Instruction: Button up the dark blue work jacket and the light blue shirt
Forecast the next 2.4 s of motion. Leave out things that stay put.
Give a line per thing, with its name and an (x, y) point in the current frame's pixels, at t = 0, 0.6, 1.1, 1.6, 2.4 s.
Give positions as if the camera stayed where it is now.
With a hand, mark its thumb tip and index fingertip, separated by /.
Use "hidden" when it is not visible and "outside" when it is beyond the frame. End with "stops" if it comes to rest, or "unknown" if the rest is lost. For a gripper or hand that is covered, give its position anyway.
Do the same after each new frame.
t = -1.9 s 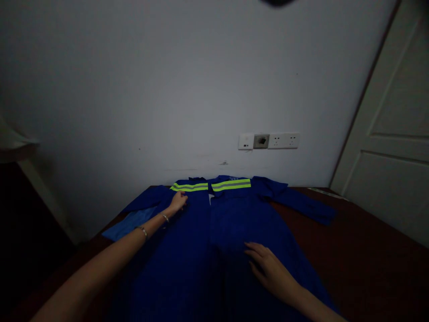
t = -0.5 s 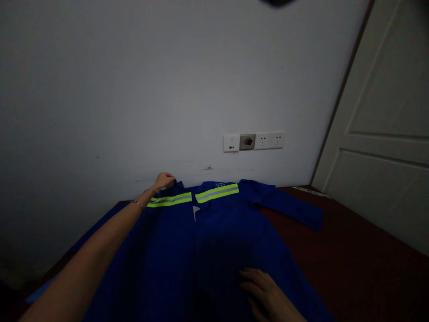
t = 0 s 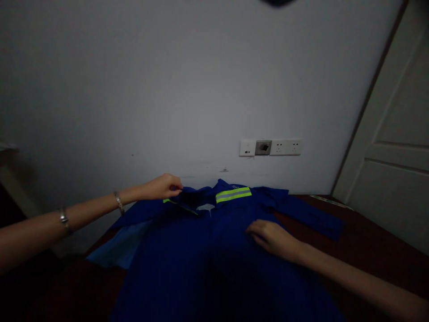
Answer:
dark blue work jacket: (213, 246) (213, 259) (212, 265) (213, 270) (216, 228)
left hand: (180, 193)/(181, 194) (147, 250)/(146, 255) (132, 267)/(125, 275) (132, 256)/(126, 264) (135, 197)/(134, 194)
right hand: (256, 237)/(247, 236) (216, 213)/(204, 207) (213, 225)/(214, 225) (214, 235)/(210, 233) (236, 108)/(236, 112)

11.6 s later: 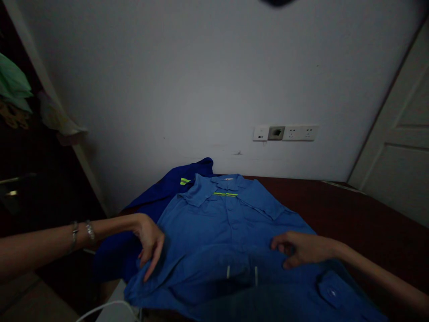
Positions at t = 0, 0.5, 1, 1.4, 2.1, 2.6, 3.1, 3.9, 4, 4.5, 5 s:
light blue shirt: (231, 246) (229, 245) (229, 240) (227, 235) (228, 227) (228, 226) (229, 223) (229, 221) stops
left hand: (141, 271)/(143, 283) (193, 204)/(198, 200) (186, 183)/(187, 183) (182, 170)/(181, 167) (219, 174)/(217, 174) (230, 185)/(227, 182) (220, 177)/(222, 180) (227, 182)/(227, 187) (229, 183)/(228, 188) (229, 182)/(229, 185) (229, 181)/(230, 183)

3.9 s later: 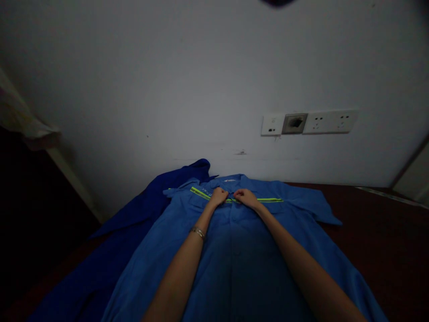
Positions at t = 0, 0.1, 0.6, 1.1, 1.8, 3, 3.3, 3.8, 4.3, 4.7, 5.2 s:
left hand: (227, 193)/(227, 200) (230, 195)/(228, 202) (230, 194)/(229, 199) (230, 192)/(231, 194) (231, 201)/(231, 203) (233, 200)/(231, 202) (232, 200)/(231, 201) (230, 194)/(231, 196) (229, 200)/(232, 199) (230, 199)/(233, 198) (232, 201)/(234, 200)

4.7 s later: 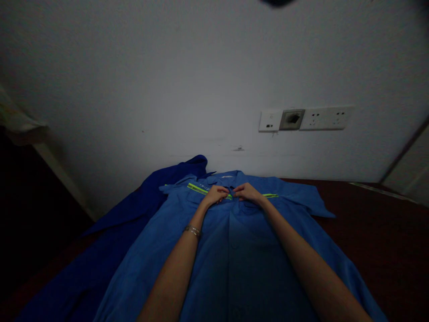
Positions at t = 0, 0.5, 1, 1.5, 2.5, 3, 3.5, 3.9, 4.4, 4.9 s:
left hand: (227, 195)/(230, 194) (230, 197)/(231, 196) (230, 196)/(232, 196) (230, 195)/(231, 194) (225, 171)/(225, 172) (193, 191)/(192, 195) (193, 196)/(189, 202) (190, 200)/(186, 205) (190, 200)/(185, 205) (198, 199)/(194, 205)
right hand: (234, 196)/(232, 193) (234, 195)/(232, 193) (235, 195)/(233, 193) (235, 192)/(234, 193) (233, 183)/(234, 186) (216, 202)/(212, 200) (204, 203)/(203, 204) (203, 200)/(207, 206) (200, 204)/(206, 206) (202, 203)/(207, 206)

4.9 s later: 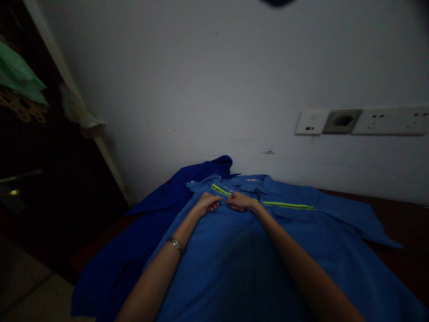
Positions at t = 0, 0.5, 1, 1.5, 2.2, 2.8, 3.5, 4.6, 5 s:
left hand: (223, 198)/(219, 203) (224, 200)/(220, 204) (224, 199)/(221, 203) (224, 190)/(222, 195) (216, 190)/(218, 189) (224, 198)/(227, 197) (227, 199)/(229, 201) stops
right hand: (227, 203)/(232, 206) (228, 203)/(233, 205) (229, 202)/(232, 204) (226, 199)/(228, 200) (227, 196)/(228, 200) (229, 195)/(229, 197) stops

